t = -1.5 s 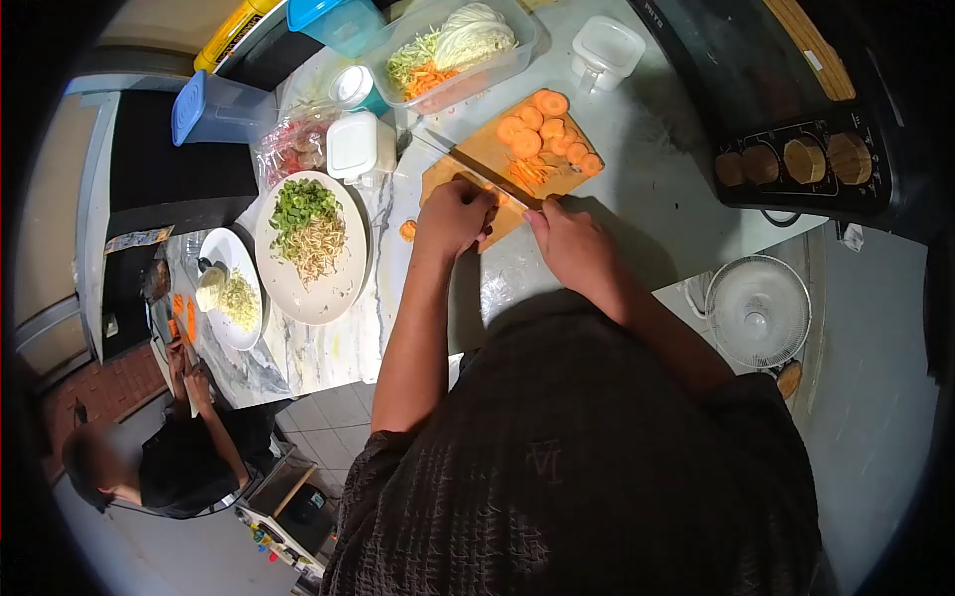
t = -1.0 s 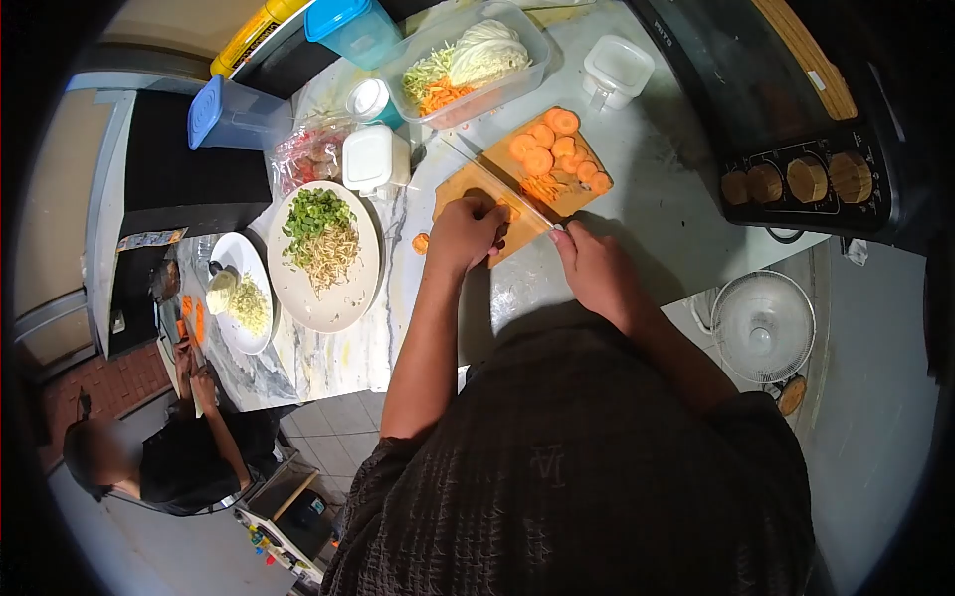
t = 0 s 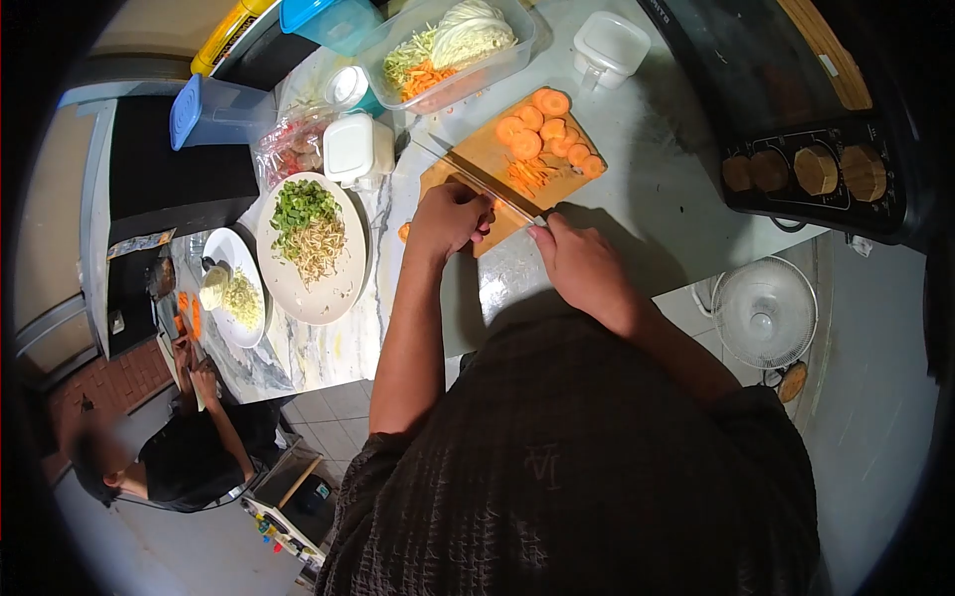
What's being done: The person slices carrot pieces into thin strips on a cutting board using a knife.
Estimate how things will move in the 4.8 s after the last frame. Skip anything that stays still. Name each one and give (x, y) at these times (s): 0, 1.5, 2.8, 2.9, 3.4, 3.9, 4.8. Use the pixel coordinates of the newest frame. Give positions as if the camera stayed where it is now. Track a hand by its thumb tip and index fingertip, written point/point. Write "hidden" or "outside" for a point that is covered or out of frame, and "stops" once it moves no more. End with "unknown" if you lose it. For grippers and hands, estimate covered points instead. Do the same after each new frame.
kitchen knife: (501, 191) (501, 189) (500, 191) (503, 194) (508, 191) (522, 194) (522, 184)
right hand: (535, 230)/(552, 234) (537, 227)/(551, 231) (532, 225)/(551, 230) (535, 233)/(553, 236) (539, 228)/(560, 234) (560, 231)/(582, 234) (561, 226)/(583, 225)

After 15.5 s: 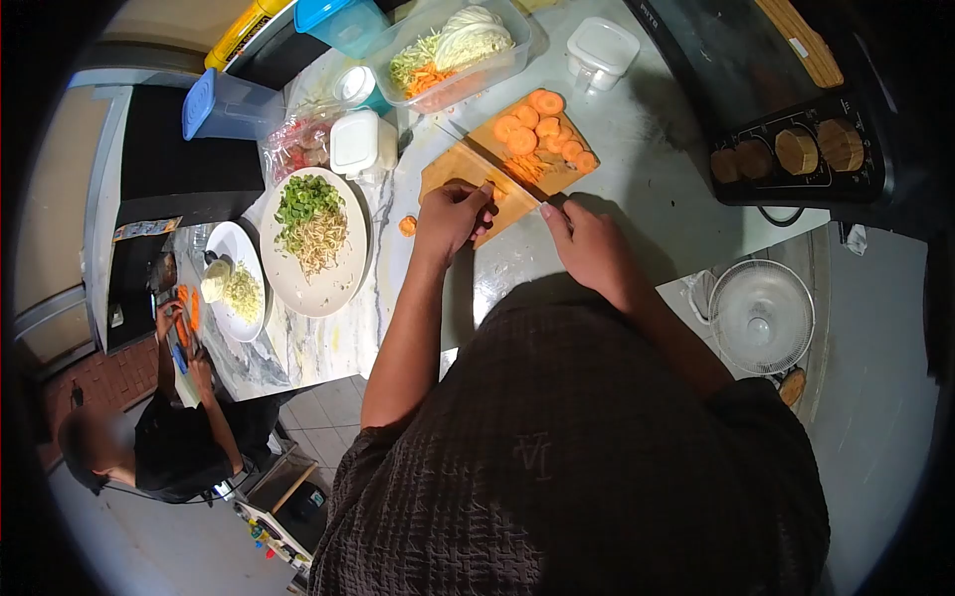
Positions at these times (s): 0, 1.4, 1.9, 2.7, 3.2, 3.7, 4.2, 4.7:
right hand: (547, 209)/(567, 227) (539, 222)/(551, 238) (535, 226)/(552, 235) (539, 220)/(558, 235) (536, 222)/(555, 228) (546, 223)/(565, 232) stops

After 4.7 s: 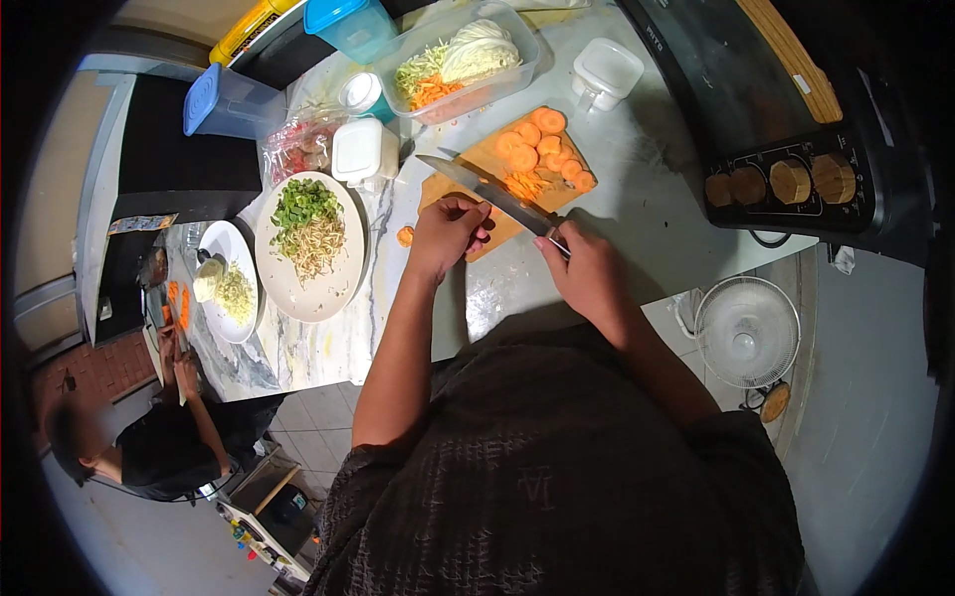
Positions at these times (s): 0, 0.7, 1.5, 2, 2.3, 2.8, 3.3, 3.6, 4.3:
kitchen knife: (504, 203) (531, 218) (523, 214) (503, 201) (507, 202) (508, 205) (502, 202) stops
left hand: (485, 206)/(485, 216) (503, 185)/(469, 179) (508, 174)/(473, 167) (486, 207)/(478, 233) (490, 206)/(487, 226) stops
right hand: (540, 243)/(559, 244) (563, 256)/(583, 253) (544, 241)/(567, 237) (543, 237)/(556, 259) (542, 238)/(556, 258) (539, 238)/(557, 259) (535, 242)/(552, 262) (532, 237)/(549, 256) (530, 241)/(546, 253)

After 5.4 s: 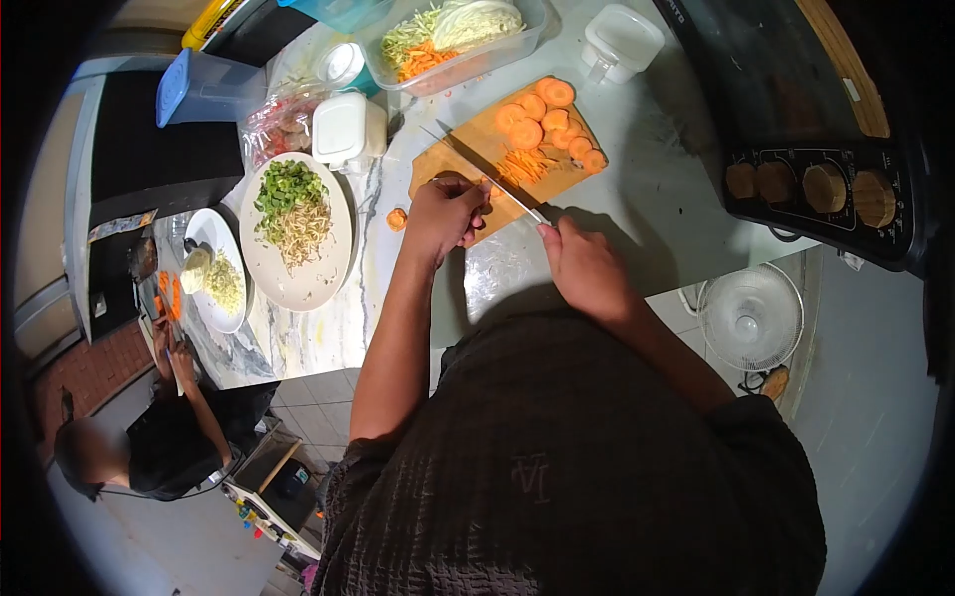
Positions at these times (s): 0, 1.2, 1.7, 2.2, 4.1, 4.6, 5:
kitchen knife: (503, 186) (524, 178) (514, 187) (507, 177) (501, 183) stops
right hand: (543, 229)/(561, 240) (563, 223)/(583, 234) (554, 228)/(565, 250) (547, 223)/(564, 246) (540, 224)/(553, 241) stops

